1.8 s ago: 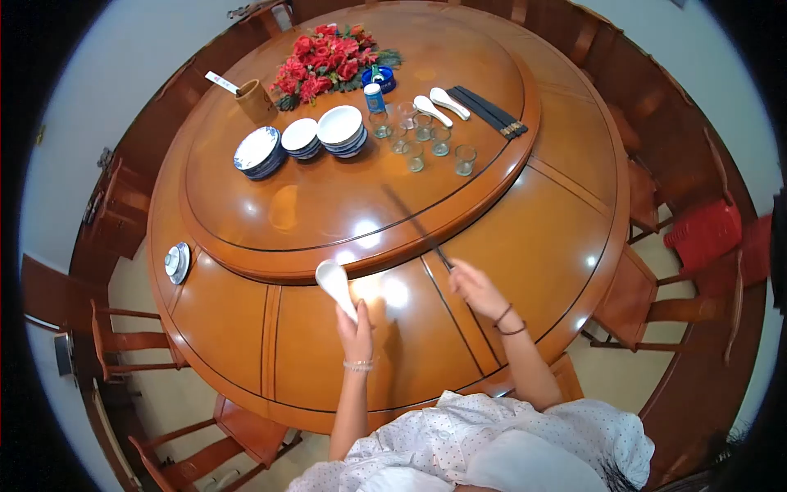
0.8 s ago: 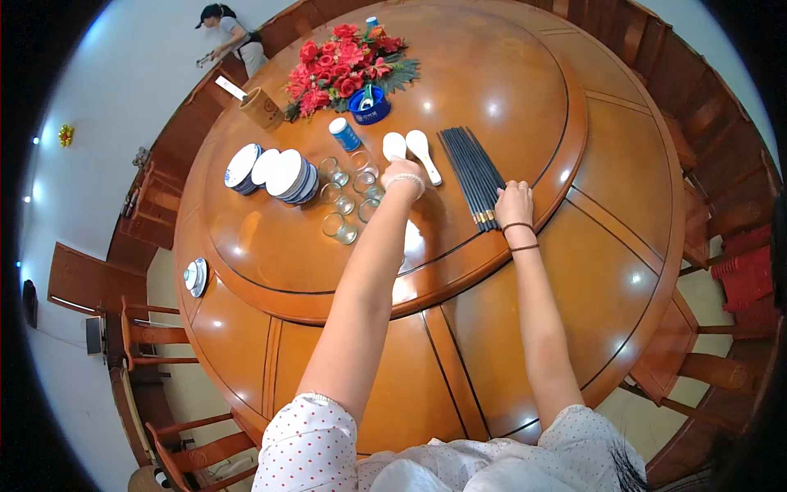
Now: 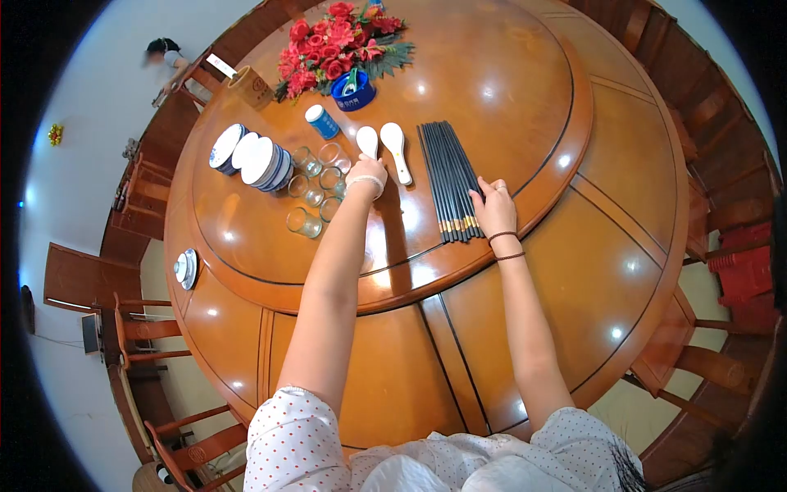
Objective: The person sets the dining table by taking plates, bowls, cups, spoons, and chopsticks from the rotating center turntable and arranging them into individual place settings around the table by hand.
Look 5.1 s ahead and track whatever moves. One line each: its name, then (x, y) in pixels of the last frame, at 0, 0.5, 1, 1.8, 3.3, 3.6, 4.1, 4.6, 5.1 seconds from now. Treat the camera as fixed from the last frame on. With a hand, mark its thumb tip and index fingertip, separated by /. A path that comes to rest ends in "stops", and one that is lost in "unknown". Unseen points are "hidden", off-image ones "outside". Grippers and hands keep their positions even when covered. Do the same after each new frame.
left hand: (380, 158)/(364, 163) (413, 161)/(387, 163) (404, 164)/(388, 161) (409, 178)/(385, 175) (209, 375)/(206, 369) (187, 314)/(191, 311) (224, 389)/(230, 393) (179, 310)/(187, 307) (181, 273)/(190, 272)
right hand: (474, 193)/(481, 180) (473, 191)/(479, 178) (473, 195)/(476, 182) (476, 198)/(481, 186) (261, 328)/(252, 313) (206, 351)/(200, 336) (223, 382)/(228, 382) (184, 320)/(185, 310) (180, 276)/(181, 268)

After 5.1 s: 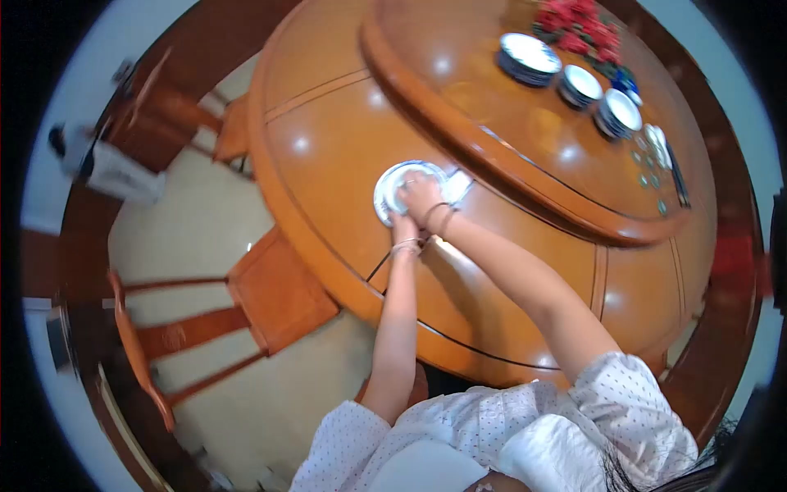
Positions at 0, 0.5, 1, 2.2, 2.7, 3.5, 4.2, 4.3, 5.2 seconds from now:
small clear drinking glass: (409, 187) (546, 227) (651, 225) (653, 207) stops
white bowl with blue pattern: (406, 192) (482, 205) (634, 288) (609, 135) (588, 78) (601, 111) stops
white plate with blue floral rim: (411, 194) (411, 194) (411, 194) (411, 194) (411, 194) (411, 194) (413, 214) (422, 233) (559, 107)
left hand: (407, 199)/(402, 201) (479, 228)/(462, 211) (635, 301)/(629, 294) (608, 141)/(596, 122) (582, 75)/(574, 59) (505, 182)/(487, 169) (403, 239)/(392, 237) (411, 260)/(399, 255) (544, 118)/(534, 108)
right hand: (404, 205)/(401, 191) (549, 247)/(566, 220) (658, 231)/(670, 227) (624, 155)/(634, 147) (598, 89)/(612, 91) (536, 204)/(549, 177) (553, 226)/(559, 194) (555, 229)/(565, 199) (573, 138)/(593, 136)

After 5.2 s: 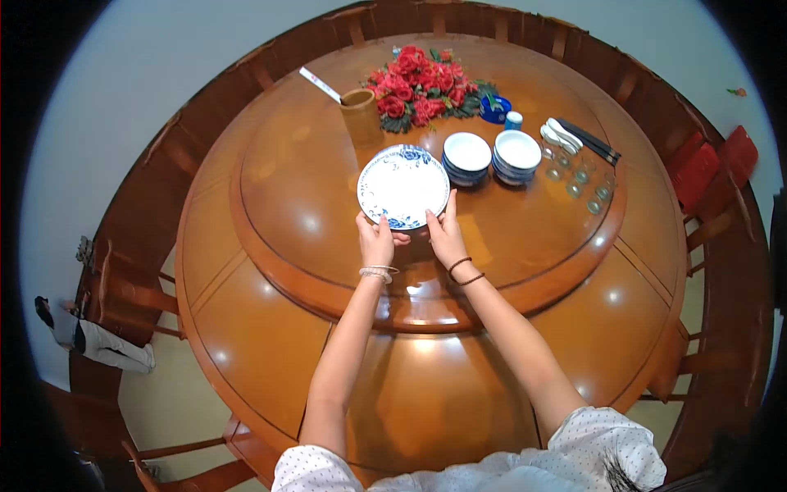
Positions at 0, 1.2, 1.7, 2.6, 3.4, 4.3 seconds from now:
left hand: (382, 213)/(373, 207) (367, 366)/(351, 352) (324, 468)/(341, 473) (523, 468)/(516, 460) (440, 348)/(424, 351) (436, 310)/(426, 317)
right hand: (426, 212)/(456, 191) (514, 343)/(517, 329) (550, 429)/(558, 431) outside (613, 467)/(619, 459) (692, 333)/(689, 332)

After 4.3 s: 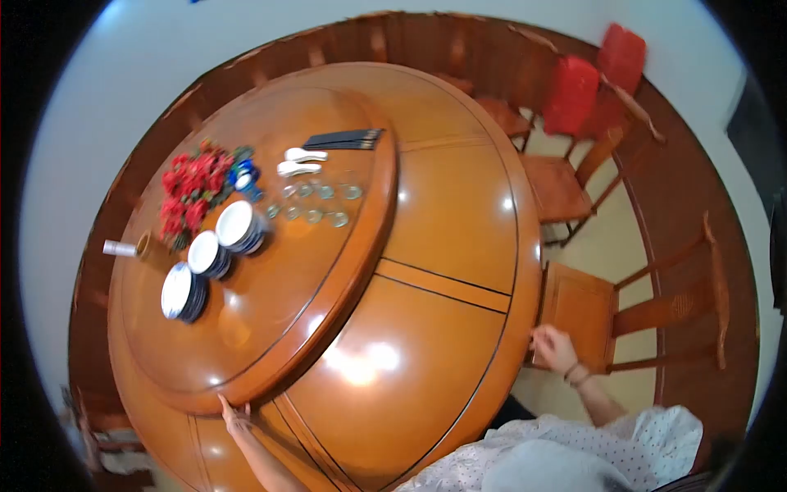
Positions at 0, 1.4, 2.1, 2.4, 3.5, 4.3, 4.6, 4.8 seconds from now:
left hand: (216, 391)/(229, 393) (285, 347)/(301, 363) (328, 288)/(342, 309) (330, 284)/(344, 304) (349, 240)/(363, 258) (372, 198)/(382, 221) (375, 182)/(387, 199) (377, 171)/(391, 186)
right hand: (537, 337)/(535, 335) (502, 200)/(497, 199) (507, 209)/(498, 206) (492, 186)/(485, 185) (464, 101)/(457, 100) (455, 89)/(448, 90) (450, 94)/(444, 96) (442, 96)/(437, 98)

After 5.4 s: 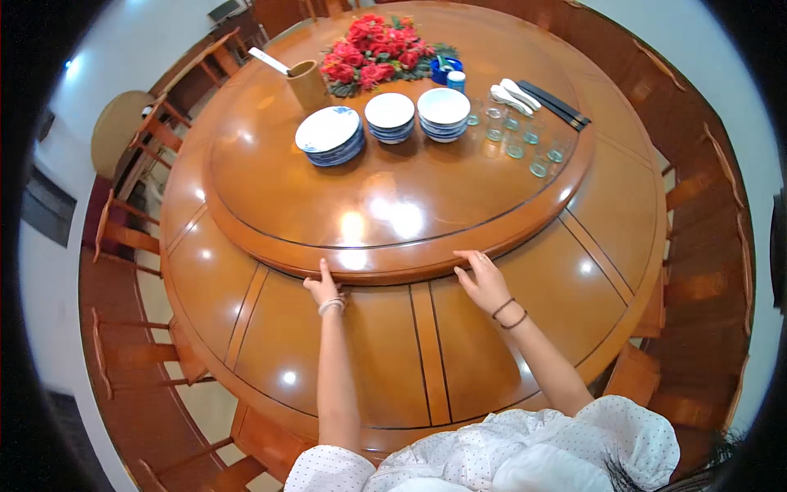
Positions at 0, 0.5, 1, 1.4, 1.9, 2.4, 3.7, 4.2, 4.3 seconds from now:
small clear drinking glass: (541, 165) (541, 165) (541, 165) (541, 165) (541, 165) (541, 165) (509, 183) (492, 199) (488, 199)
white plate with blue floral rim: (327, 129) (327, 129) (351, 141) (375, 297) (456, 350) (463, 345) (517, 321) stops
white bowl with blue pattern: (444, 106) (444, 106) (444, 106) (444, 106) (444, 106) (444, 106) (403, 119) (398, 120) (395, 120)
large round wooden turntable: (393, 123) (393, 123) (393, 123) (393, 123) (400, 122) (412, 128) (465, 121) stops
left hand: (323, 258)/(315, 277) (324, 147)/(323, 161) (338, 152)/(334, 150) (362, 323)/(346, 309) (445, 379)/(430, 365) (455, 376)/(437, 361) (424, 120)/(407, 132) (417, 129)/(410, 125) (416, 130)/(406, 123)
right hand: (460, 269)/(461, 255) (413, 227)/(412, 212) (428, 228)/(428, 210) (425, 233)/(425, 215) (410, 278)/(413, 249) (467, 282)/(485, 241) (512, 190)/(538, 175) (496, 202)/(515, 194) (492, 204)/(511, 196)

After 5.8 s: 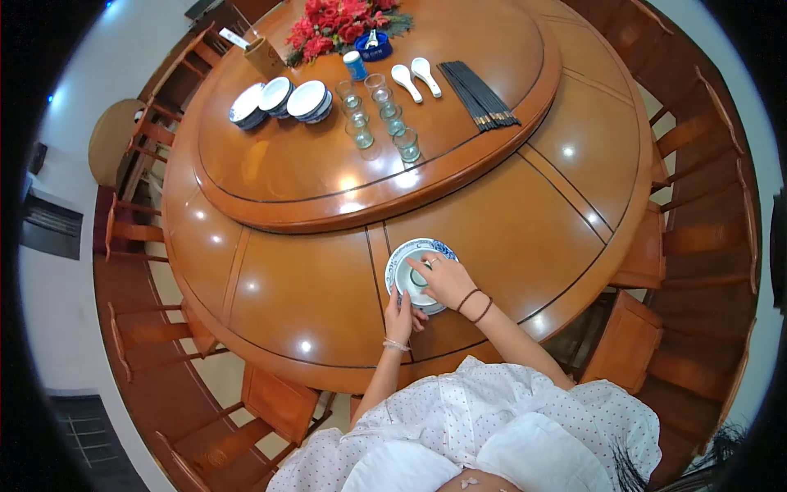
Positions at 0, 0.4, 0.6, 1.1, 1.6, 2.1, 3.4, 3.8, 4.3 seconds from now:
white ceramic spoon: (424, 73) (424, 73) (424, 73) (424, 73) (420, 73) (415, 80) (410, 284) (415, 278) (422, 282)
pair of black chopsticks: hidden hidden hidden hidden hidden (470, 91) (472, 269) (464, 270) (462, 272)
large round wooden turntable: (366, 84) (377, 84) (380, 84) (388, 94) stops
left hand: (407, 293)/(397, 280) (378, 256)/(390, 265) (380, 228)/(389, 244) (450, 94)/(433, 91) (425, 95)/(414, 98) (422, 100)/(411, 104) (410, 322)/(397, 321) (411, 311)/(397, 311) (421, 314)/(405, 314)
right hand: (425, 290)/(412, 260) (453, 186)/(455, 162) (452, 185)/(455, 160) (461, 167)/(462, 151) (478, 128)/(480, 126) (484, 127)/(490, 125) (486, 310)/(484, 312) (475, 312)/(477, 313) (467, 311)/(471, 320)

